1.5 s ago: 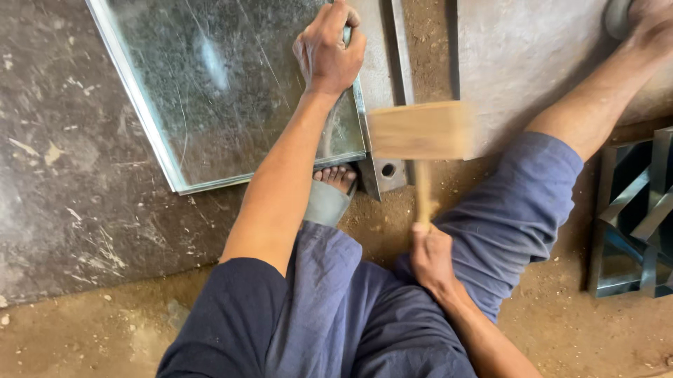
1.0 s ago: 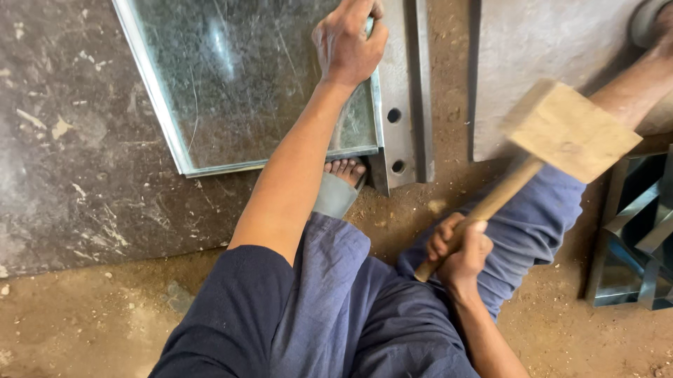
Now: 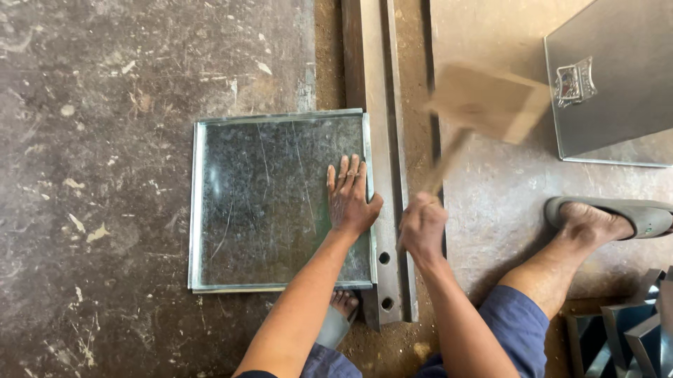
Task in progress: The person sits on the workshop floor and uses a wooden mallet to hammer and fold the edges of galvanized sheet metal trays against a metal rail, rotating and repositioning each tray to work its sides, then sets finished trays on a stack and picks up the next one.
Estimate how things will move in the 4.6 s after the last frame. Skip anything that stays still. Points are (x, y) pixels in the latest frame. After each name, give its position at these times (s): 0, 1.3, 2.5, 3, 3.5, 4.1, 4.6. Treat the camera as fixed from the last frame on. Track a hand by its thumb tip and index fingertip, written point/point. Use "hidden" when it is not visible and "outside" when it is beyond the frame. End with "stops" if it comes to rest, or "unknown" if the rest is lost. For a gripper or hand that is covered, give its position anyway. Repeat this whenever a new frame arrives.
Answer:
wooden mallet: (484, 113) (461, 139) (505, 271) (484, 280) (478, 278) (494, 242) (435, 194)
left hand: (374, 193)/(360, 163) (358, 187)/(354, 165) (353, 190)/(352, 167) stops
right hand: (422, 194)/(412, 216) (430, 218)/(415, 241) (435, 331)/(422, 337) (431, 350)/(413, 367) (437, 355)/(417, 364) (438, 307)/(421, 320) (420, 270)/(410, 289)

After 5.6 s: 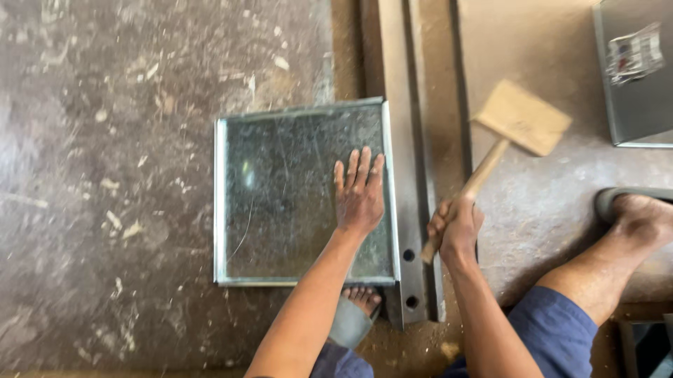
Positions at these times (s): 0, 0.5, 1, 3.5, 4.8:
wooden mallet: (517, 126) (488, 192) (483, 189) stops
square galvanized tray with folded rims: (306, 195) (304, 196) (303, 180) hidden hidden
left hand: (377, 180)/(379, 157) (379, 183)/(372, 163) (386, 192)/(363, 145) (257, 322)/(250, 300) (374, 281)/(368, 250)
right hand: (455, 195)/(443, 211) (471, 267)/(488, 287) (500, 353)/(490, 353) (624, 338)/(624, 336) outside

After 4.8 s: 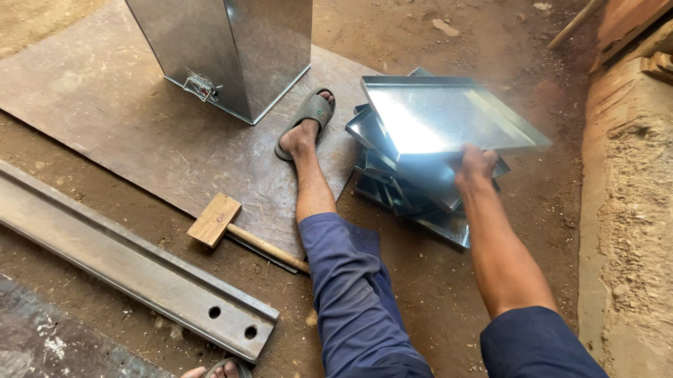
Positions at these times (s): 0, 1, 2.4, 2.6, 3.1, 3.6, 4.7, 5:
wooden mallet: (219, 223) (219, 223) (219, 223) (219, 223) (219, 223) (219, 223) (230, 261) (211, 304)
square galvanized tray with raised sides: (447, 116) (115, 330) (118, 323) (111, 331) outside outside outside outside
left hand: (227, 361)/(205, 348) outside outside outside outside (208, 333)/(210, 326) (197, 346)/(195, 343) (200, 346)/(199, 344)
right hand: (465, 139)/(468, 142) (208, 369)/(216, 367) (199, 289)/(218, 286) (211, 285)/(227, 286) (166, 309)/(191, 311) (167, 309)/(193, 310) (266, 327)/(282, 329) (264, 343)/(278, 357)

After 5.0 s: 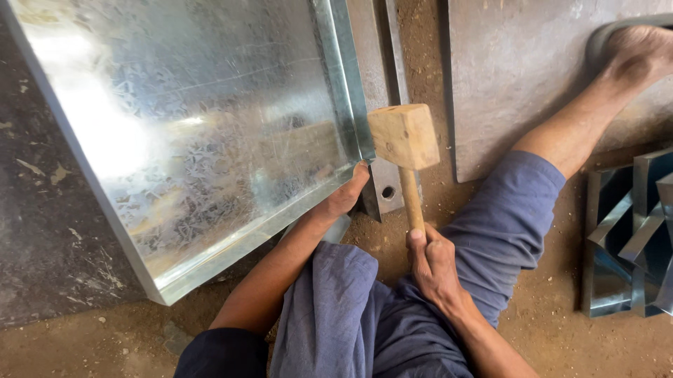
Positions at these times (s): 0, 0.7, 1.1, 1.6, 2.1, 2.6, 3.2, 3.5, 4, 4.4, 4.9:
wooden mallet: (404, 144) (445, 121) (393, 126) (475, 142) (400, 135) (412, 83) (405, 35) (404, 36) (402, 44) (404, 33) outside
square galvanized tray with raised sides: (200, 105) (215, 87) (201, 84) (199, 85) (191, 81) (213, 98) (240, 66) (254, 74) (254, 84) (234, 80) (247, 78)
left hand: (361, 167)/(363, 165) (357, 157)/(357, 163) (354, 157)/(353, 159) (354, 159)/(354, 158) (355, 160)/(357, 157) (364, 178)/(368, 171) outside outside outside outside outside
right hand: (418, 232)/(413, 250) (411, 212)/(407, 217) (401, 220)/(405, 238) (425, 222)/(417, 244) (408, 226)/(408, 246) (397, 175)/(409, 197) (366, 138)/(372, 143) (368, 139)/(371, 148) (369, 148)/(373, 158) (384, 140)/(390, 153) (417, 76)/(412, 105)

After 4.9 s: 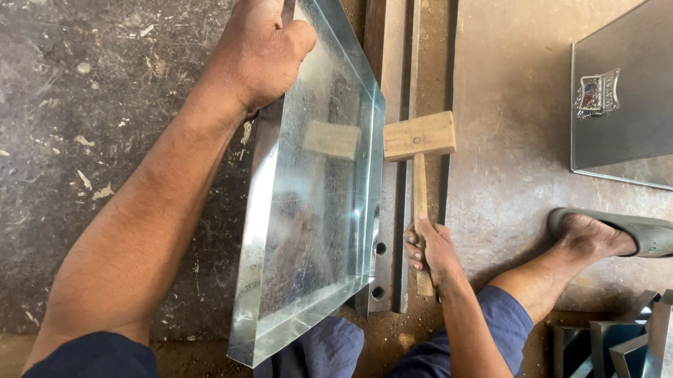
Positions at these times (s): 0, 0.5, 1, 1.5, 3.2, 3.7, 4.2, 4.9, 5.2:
wooden mallet: (419, 142) (481, 100) (443, 149) (564, 166) (416, 167) (419, 178) (418, 163) (483, 116) (444, 153)
square galvanized tray with raised sides: (318, 189) (313, 187) (309, 189) (309, 184) (304, 182) (272, 199) (320, 177) (316, 174) (323, 173)
left hand: (298, 36)/(293, 38) (300, 32)/(287, 41) (276, 45)/(274, 43) (274, 40)/(267, 27) (271, 44)/(261, 5) (245, 321)/(228, 299) (316, 286)/(304, 292) (292, 295)/(258, 288) (298, 289)/(306, 301)
right hand: (421, 214)/(414, 234) (418, 199)/(409, 217) (417, 247)/(408, 269) (428, 233)/(416, 253) (388, 238)/(398, 264) (369, 253)/(386, 273) (385, 237)/(391, 260) (429, 223)/(414, 247) (420, 251)/(409, 275)

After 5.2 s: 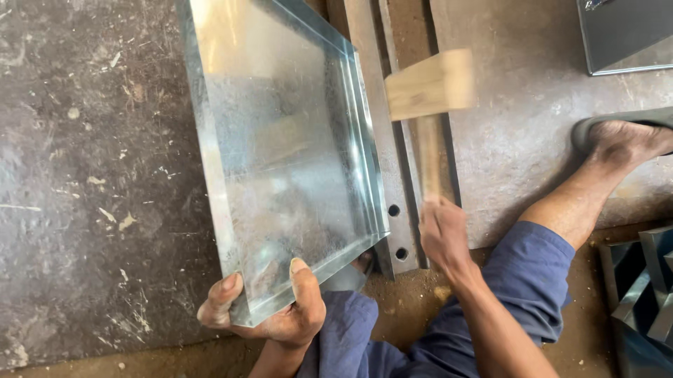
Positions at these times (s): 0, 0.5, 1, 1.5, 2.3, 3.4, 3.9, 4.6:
wooden mallet: (429, 92) (549, 186) (441, 190) (425, 207) (516, 134) (462, 222) (448, 229) (423, 182)
square galvanized tray with raised sides: (292, 147) (288, 163) (289, 160) (286, 160) (262, 144) (259, 158) (259, 159) (262, 150)
left hand: (301, 266)/(304, 276) (293, 272)/(234, 277) (299, 278)/(263, 276) (299, 281)/(267, 280) (240, 265)/(189, 260) (245, 270)/(176, 256) stops
right hand: (428, 201)/(423, 227) (442, 255)/(437, 270) (437, 282)/(433, 306) (433, 287)/(430, 312) (441, 226)/(430, 244) (440, 299)/(430, 319) (435, 301)/(427, 322) (431, 263)/(426, 288)

